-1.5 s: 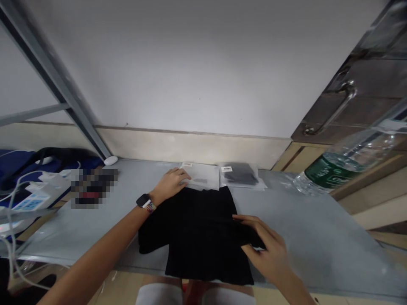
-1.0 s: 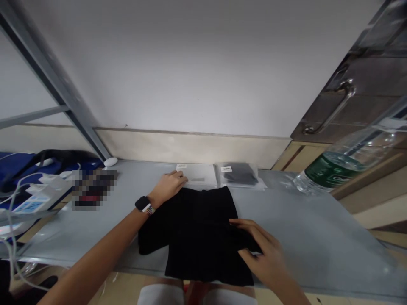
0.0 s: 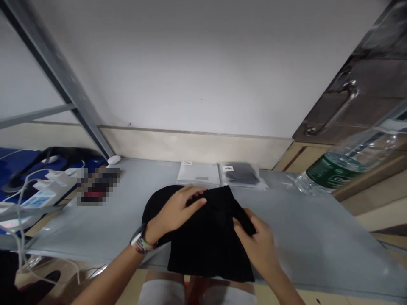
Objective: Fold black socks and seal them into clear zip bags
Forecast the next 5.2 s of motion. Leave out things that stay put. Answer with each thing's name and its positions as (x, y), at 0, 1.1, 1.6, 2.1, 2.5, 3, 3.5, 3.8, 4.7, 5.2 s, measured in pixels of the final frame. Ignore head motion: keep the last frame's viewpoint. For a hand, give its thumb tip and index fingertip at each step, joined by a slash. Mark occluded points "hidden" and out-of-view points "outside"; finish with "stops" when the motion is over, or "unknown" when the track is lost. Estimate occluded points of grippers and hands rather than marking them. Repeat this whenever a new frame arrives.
black fabric garment: (219, 217) (209, 217) (200, 221) (198, 217) (199, 220) (211, 223) (221, 203) (245, 170) (309, 213) (205, 239)
left hand: (204, 196)/(207, 190) (193, 225)/(192, 207) (171, 210)/(173, 212) (164, 199)/(174, 196) (162, 227)/(160, 204) (200, 227)/(209, 221) (208, 179)/(203, 183) (218, 136)/(203, 148) (257, 177)/(251, 171) (156, 209)/(154, 200)
right hand: (235, 219)/(231, 211) (231, 211)/(225, 213) (230, 215)/(232, 201) (236, 218)/(239, 221) (241, 212)/(236, 212) (222, 241)/(215, 234) (255, 167)/(256, 179) (291, 126)/(289, 135) (318, 102)/(317, 107) (188, 182)/(184, 182)

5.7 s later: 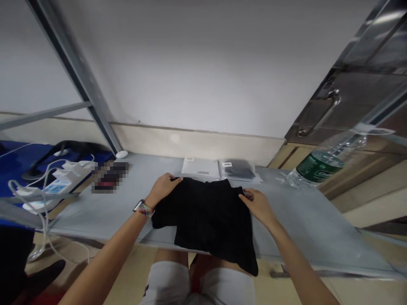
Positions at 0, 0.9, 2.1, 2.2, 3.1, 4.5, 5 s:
black fabric garment: (210, 215) (227, 214) (199, 218) (201, 216) (203, 210) (202, 215) (199, 215)
left hand: (184, 178)/(176, 183) (150, 167)/(147, 169) (172, 188)/(168, 186) unknown
right hand: (240, 194)/(240, 195) (294, 179)/(294, 178) (224, 190)/(227, 193) (232, 188)/(231, 187) (231, 187)/(230, 180) (212, 200)/(217, 185) (206, 232)/(207, 205)

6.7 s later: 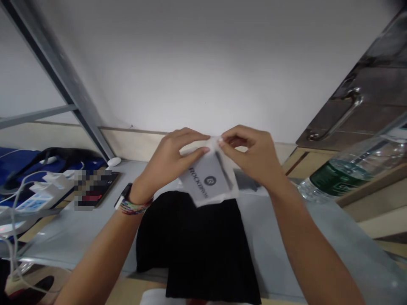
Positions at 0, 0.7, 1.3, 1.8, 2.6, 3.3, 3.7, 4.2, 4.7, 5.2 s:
black fabric garment: (209, 176) (198, 176) (195, 183) (196, 227) (188, 235) (205, 218) (225, 219) (225, 237) (223, 242) (221, 242)
clear zip bag: (209, 175) (199, 174) (195, 182) (190, 225) (189, 229) (205, 207) (209, 177) (201, 177) stops
left hand: (208, 147)/(210, 142) (202, 142)/(199, 152) (179, 159)/(176, 168) (185, 228)/(181, 220) (182, 218)/(182, 227) (190, 208)/(211, 189) (191, 180)/(208, 173) (177, 177)/(190, 169) (194, 183)/(196, 182) (191, 180)/(194, 180)
right hand: (222, 139)/(222, 143) (211, 160)/(213, 168) (228, 193)/(227, 199) (229, 212)/(224, 215) (197, 233)/(191, 227) (211, 205)/(203, 197) (246, 217)/(222, 203) (247, 236)/(225, 221) (241, 243)/(219, 227) (239, 244)/(216, 228)

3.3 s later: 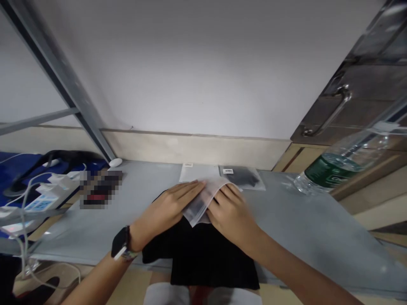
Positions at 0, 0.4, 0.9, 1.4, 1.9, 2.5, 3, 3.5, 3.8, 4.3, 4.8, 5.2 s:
black fabric garment: (205, 210) (223, 210) (224, 228) (222, 233) (220, 233) (214, 238) (210, 246) (211, 239) (216, 230) (215, 214) (204, 183) (202, 189)
clear zip bag: (203, 199) (207, 173) (200, 175) (204, 174) (200, 175) stops
left hand: (190, 202)/(209, 183) (190, 177)/(206, 169) (177, 175)/(189, 167) (194, 181)/(196, 179) (191, 177)/(193, 177) (196, 197)/(202, 187) (205, 255)/(215, 240) (206, 238)/(213, 233) (204, 221)/(209, 221) (198, 183)/(197, 198) (207, 190)/(206, 178) (212, 181)/(202, 157)
right hand: (209, 199)/(202, 191) (242, 207)/(219, 195) (244, 226)/(223, 213) (239, 233)/(218, 219) (237, 235)/(215, 221) (217, 250)/(204, 228) (220, 250)/(211, 241) (222, 234)/(216, 235) (227, 230)/(223, 220) (237, 193)/(242, 205) (227, 184)/(228, 179) (203, 219)/(206, 188)

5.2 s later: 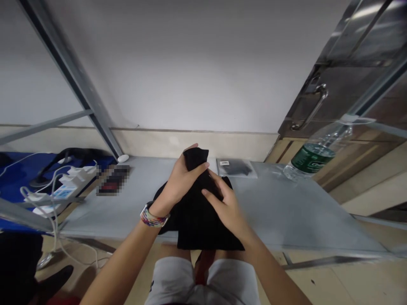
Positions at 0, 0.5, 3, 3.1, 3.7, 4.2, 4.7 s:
black fabric garment: (200, 169) (216, 195) (183, 158) (182, 159) (221, 184) (204, 218) (203, 217)
left hand: (208, 162)/(200, 145) (219, 212)/(204, 172) unknown
right hand: (202, 191)/(204, 170) (217, 183)/(217, 195) (208, 184)/(206, 185) (212, 177)/(211, 176) (229, 119)/(225, 114) (182, 176)/(179, 172) (214, 193)/(213, 195)

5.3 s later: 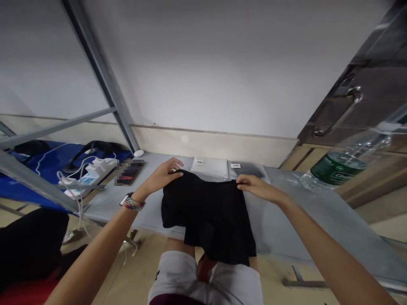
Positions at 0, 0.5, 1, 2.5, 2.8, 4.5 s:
black fabric garment: (210, 210) (220, 201) (215, 219) (210, 213) (210, 215) (210, 218)
clear zip bag: (210, 167) (210, 167) (210, 167) (210, 167) (210, 167) (210, 159)
left hand: (184, 172)/(181, 168) (161, 167)/(157, 160) (173, 172)/(175, 167) (206, 210)/(208, 189) (203, 208)/(205, 188) (205, 170)/(208, 163)
right hand: (236, 187)/(238, 187) (276, 170)/(276, 169) (243, 174)/(244, 175) (216, 204)/(216, 186) (216, 199)/(218, 186) (213, 171)/(214, 163)

